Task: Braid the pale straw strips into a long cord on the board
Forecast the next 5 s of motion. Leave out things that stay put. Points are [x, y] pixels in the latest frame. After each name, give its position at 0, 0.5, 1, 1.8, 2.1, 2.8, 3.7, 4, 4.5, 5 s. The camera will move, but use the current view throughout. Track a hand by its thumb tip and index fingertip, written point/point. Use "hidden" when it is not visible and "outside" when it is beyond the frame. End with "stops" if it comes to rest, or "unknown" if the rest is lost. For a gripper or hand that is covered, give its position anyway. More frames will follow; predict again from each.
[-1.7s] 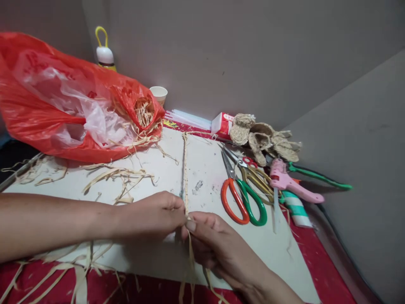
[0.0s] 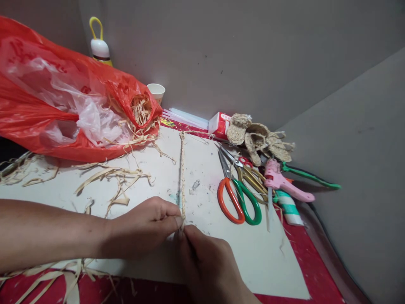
braided straw cord: [183, 179] [183, 179] [184, 178] [179, 180] [174, 176] [166, 155] [175, 190] [176, 190] [177, 184] [169, 154]
thin pale straw strip: [120, 183] [120, 183] [120, 183] [120, 183] [120, 183] [124, 183] [162, 162] [151, 163] [178, 164] [110, 183]
left hand: [186, 224]/[173, 239] [187, 224]/[176, 240] [187, 222]/[177, 237] [177, 224]/[174, 234] [181, 227]/[167, 231] [172, 232]/[163, 237] [174, 232]/[164, 238] [175, 235]/[165, 237] [179, 228]/[170, 239] [174, 232]/[164, 239]
right hand: [178, 236]/[184, 258] [178, 252]/[166, 249] [213, 245]/[202, 262] [229, 212]/[246, 233] [243, 156]/[251, 175] [129, 183]/[124, 187] [152, 137]/[154, 146] [148, 139]/[149, 148] [169, 151]/[166, 160] [115, 168]/[108, 166]

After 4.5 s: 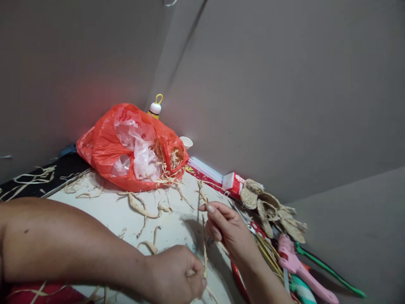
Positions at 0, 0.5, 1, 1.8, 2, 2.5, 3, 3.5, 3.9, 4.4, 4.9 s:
braided straw cord: [204, 235] [199, 203] [199, 205] [205, 227] [208, 227] stops
thin pale straw strip: [209, 216] [149, 209] stops
wide pale straw strip: [139, 209] [139, 209] [138, 200] outside [233, 279] [214, 288] [213, 285] [211, 284] [211, 282] [211, 281] [208, 280]
left hand: [203, 286]/[195, 296] [195, 289]/[189, 295] [196, 296]/[196, 297] [209, 283]/[199, 292] [213, 284]/[203, 294] [218, 285]/[204, 290] [225, 286]/[206, 292] [217, 291]/[208, 299] [211, 291]/[199, 292] [209, 288]/[195, 289] [208, 286]/[196, 293]
right hand: [206, 204]/[198, 208] [159, 203]/[153, 199] [137, 210]/[142, 218] [239, 244]/[224, 235] [241, 277]/[231, 281] [216, 293]/outside [214, 282]/[209, 281] [211, 286]/[211, 297] [220, 295]/outside [218, 291]/[208, 297] [212, 281]/outside

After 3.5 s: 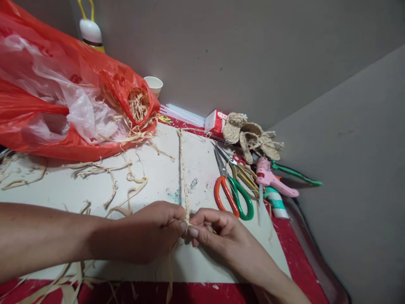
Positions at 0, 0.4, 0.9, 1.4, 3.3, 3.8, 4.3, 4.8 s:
wide pale straw strip: [188, 226] [189, 223] [188, 223] [186, 223] [186, 261] [190, 266] stops
left hand: [192, 231]/[184, 241] [188, 232]/[176, 237] [186, 229]/[173, 235] [185, 229]/[173, 239] [180, 228]/[185, 208] [183, 231]/[177, 233] [187, 231]/[174, 233] [182, 229]/[172, 234]
right hand: [187, 228]/[189, 236] [198, 231]/[192, 241] [194, 230]/[186, 237] [188, 223]/[198, 245] [185, 221]/[192, 238] [186, 225]/[196, 243] [186, 230]/[193, 244] [188, 229]/[193, 246]

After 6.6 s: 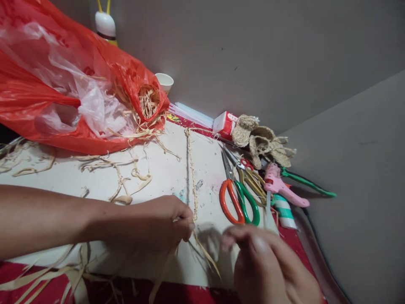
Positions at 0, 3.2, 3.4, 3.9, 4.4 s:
left hand: [193, 236]/[182, 238] [183, 235]/[179, 245] [187, 237]/[181, 245] [185, 236]/[179, 243] [185, 233]/[175, 241]
right hand: [224, 255]/[209, 239] [185, 234]/[187, 258] [188, 236]/[192, 261] [191, 238]/[199, 264] [195, 237]/[207, 266]

